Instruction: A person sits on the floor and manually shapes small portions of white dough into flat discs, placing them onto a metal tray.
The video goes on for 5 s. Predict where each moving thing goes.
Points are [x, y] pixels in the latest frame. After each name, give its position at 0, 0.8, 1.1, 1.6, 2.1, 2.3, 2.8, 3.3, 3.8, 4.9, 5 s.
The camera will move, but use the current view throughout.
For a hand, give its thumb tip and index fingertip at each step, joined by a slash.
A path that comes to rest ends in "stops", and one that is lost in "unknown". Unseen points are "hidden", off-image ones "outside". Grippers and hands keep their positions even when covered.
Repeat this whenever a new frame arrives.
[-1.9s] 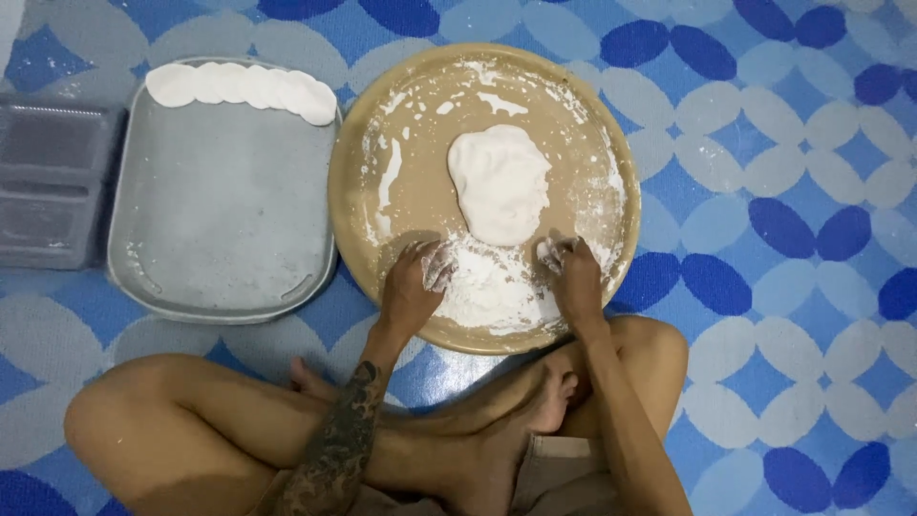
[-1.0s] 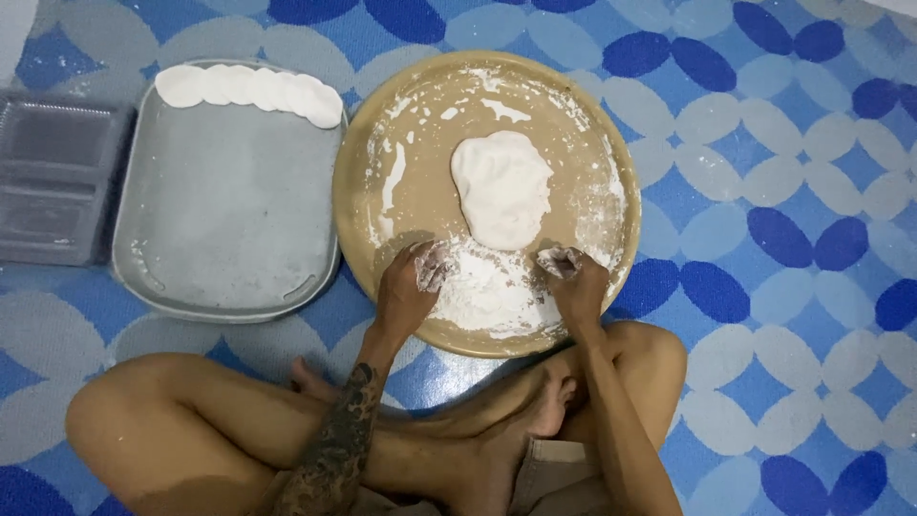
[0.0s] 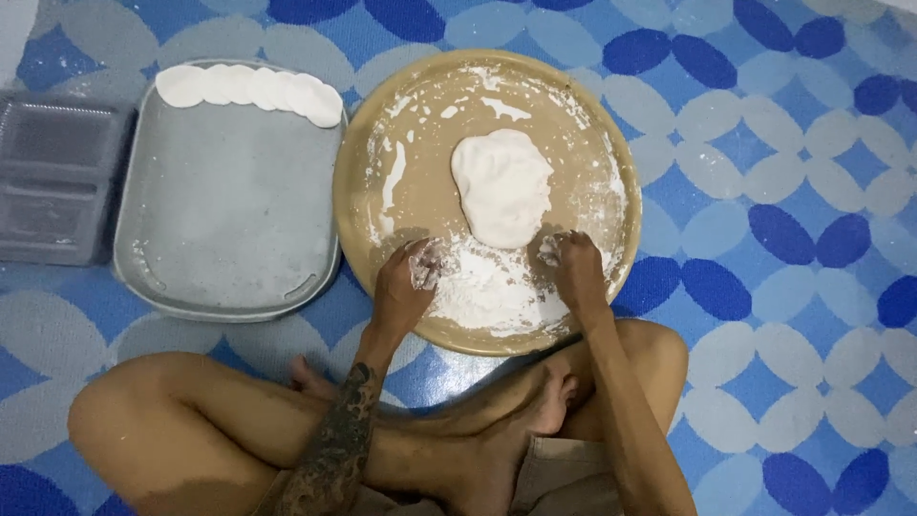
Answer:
small piece of white dough: [547, 249] [543, 254] [543, 255] [539, 252] [538, 255] [539, 256] [537, 253] [541, 251] [539, 258] [522, 265] [523, 265]
right hand: [553, 251]/[551, 250] [540, 268]/[556, 254] [539, 279]/[546, 262] [556, 284]/[553, 256] [544, 296]/[552, 261] [547, 274]/[544, 256] [552, 284]/[556, 256] [539, 270]/[559, 255] [539, 274]/[555, 253] [528, 288]/[533, 272] [532, 288]/[540, 271]

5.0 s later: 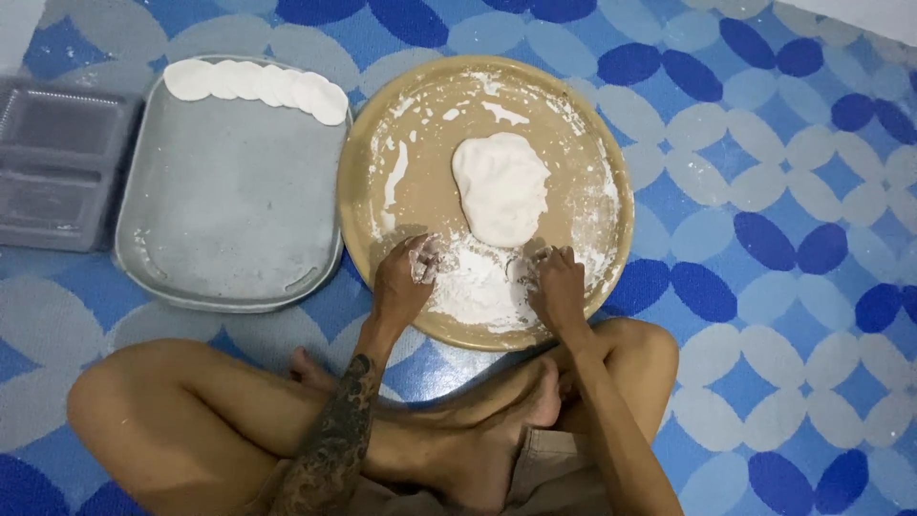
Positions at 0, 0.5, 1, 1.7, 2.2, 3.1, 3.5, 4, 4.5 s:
small piece of white dough: [520, 268] [518, 282] [516, 282] [516, 272] [516, 277] [488, 250] [482, 255] stops
left hand: [434, 263]/[429, 241] [439, 264]/[429, 238] [437, 265]/[429, 239] [437, 264]/[429, 240] [432, 265]/[427, 239] [476, 269]/[473, 247] [471, 267]/[472, 247] [462, 264]/[459, 236] [461, 259]/[455, 231]
right hand: [529, 291]/[537, 275] [528, 291]/[537, 292] [533, 292]/[520, 294] [524, 295]/[534, 273] [527, 297]/[534, 270] [499, 278]/[503, 262] [493, 274]/[495, 259] [494, 270]/[494, 252] [485, 268]/[487, 252]

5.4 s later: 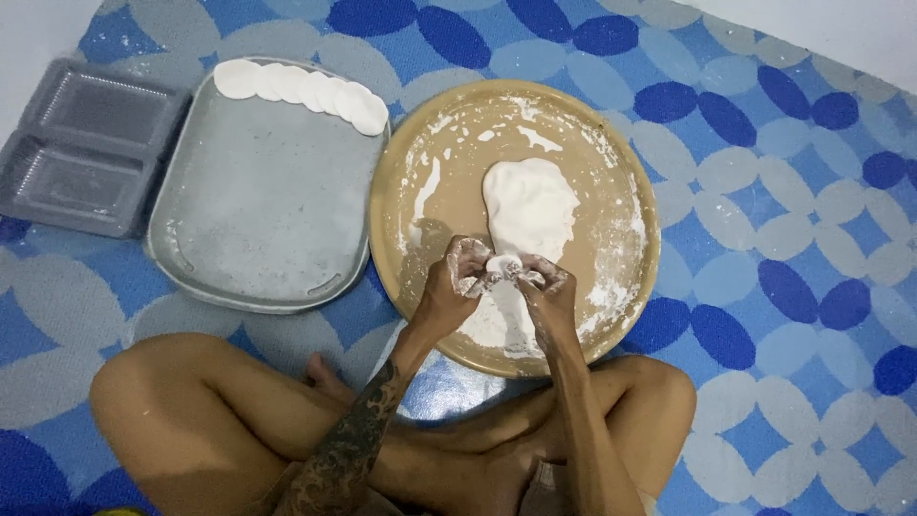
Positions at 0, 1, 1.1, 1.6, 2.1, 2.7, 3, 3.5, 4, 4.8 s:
left hand: [492, 278]/[481, 251] [496, 280]/[481, 243] [492, 280]/[479, 241] [490, 272]/[473, 240] [487, 271]/[473, 236] [488, 274]/[465, 220] [485, 268]/[468, 232] [487, 269]/[471, 231] [483, 272]/[470, 228] [482, 264]/[482, 245]

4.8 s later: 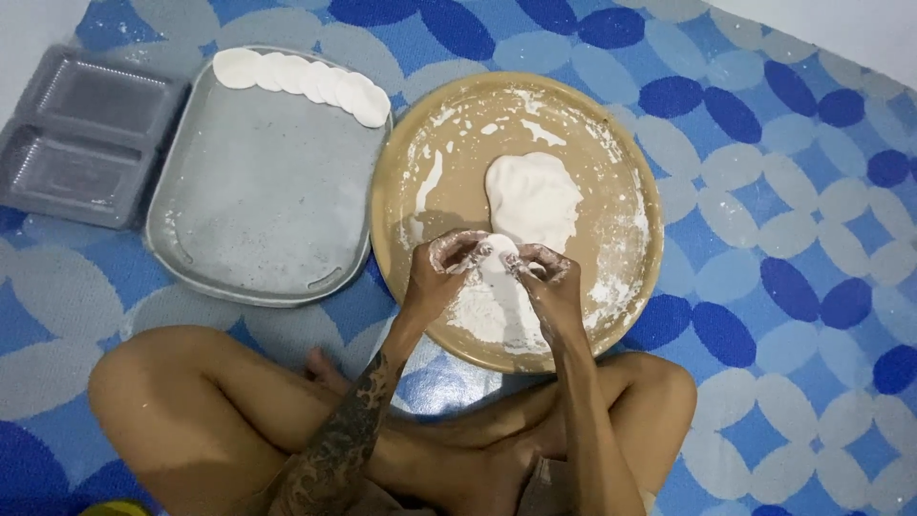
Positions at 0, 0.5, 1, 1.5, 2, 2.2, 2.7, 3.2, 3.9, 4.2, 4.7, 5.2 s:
small piece of white dough: [497, 251] [497, 249] [501, 260] [502, 256] [503, 254] [502, 255] [504, 254] [504, 255] [500, 254] [501, 256] [491, 251] [448, 227]
left hand: [484, 260]/[484, 241] [478, 257]/[477, 237] [483, 257]/[478, 227] [483, 265]/[472, 221] [482, 270]/[471, 219] [481, 263]/[472, 224] [479, 271]/[477, 233] [475, 260]/[479, 236] [470, 258]/[472, 228] [473, 259]/[477, 232] [464, 257]/[458, 217] [420, 233]/[422, 215]
right hand: [507, 266]/[511, 257] [508, 273]/[507, 260] [506, 274]/[508, 265] [516, 273]/[515, 257] [516, 274]/[517, 258] [518, 278]/[517, 262] [514, 270]/[515, 256] [518, 272]/[514, 255] [514, 268]/[514, 257] [515, 273]/[511, 258] [507, 263]/[504, 246] [456, 235]/[450, 218]

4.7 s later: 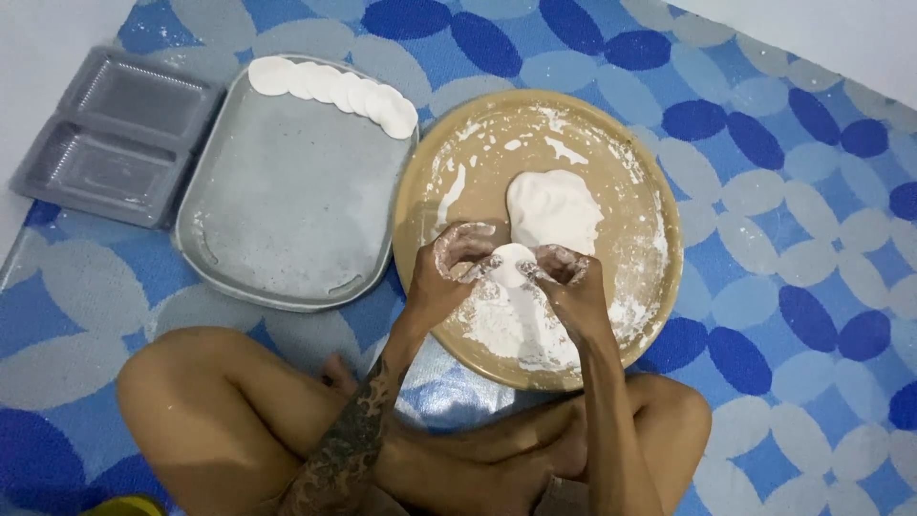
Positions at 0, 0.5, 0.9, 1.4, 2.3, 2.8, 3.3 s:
small piece of white dough: [513, 264] [472, 238] [369, 171] [296, 97] [272, 112] stops
left hand: [488, 269]/[484, 229] [446, 244]/[449, 226] [338, 163]/[339, 155] [254, 74]/[255, 81] [384, 154]/[380, 134] [582, 280]/[594, 239] [572, 279]/[591, 240]
right hand: [531, 276]/[529, 259] [482, 247]/[477, 230] [384, 170]/[385, 166] [300, 90]/[304, 83] [451, 163]/[453, 148] [615, 252]/[623, 246] [617, 247]/[623, 244]

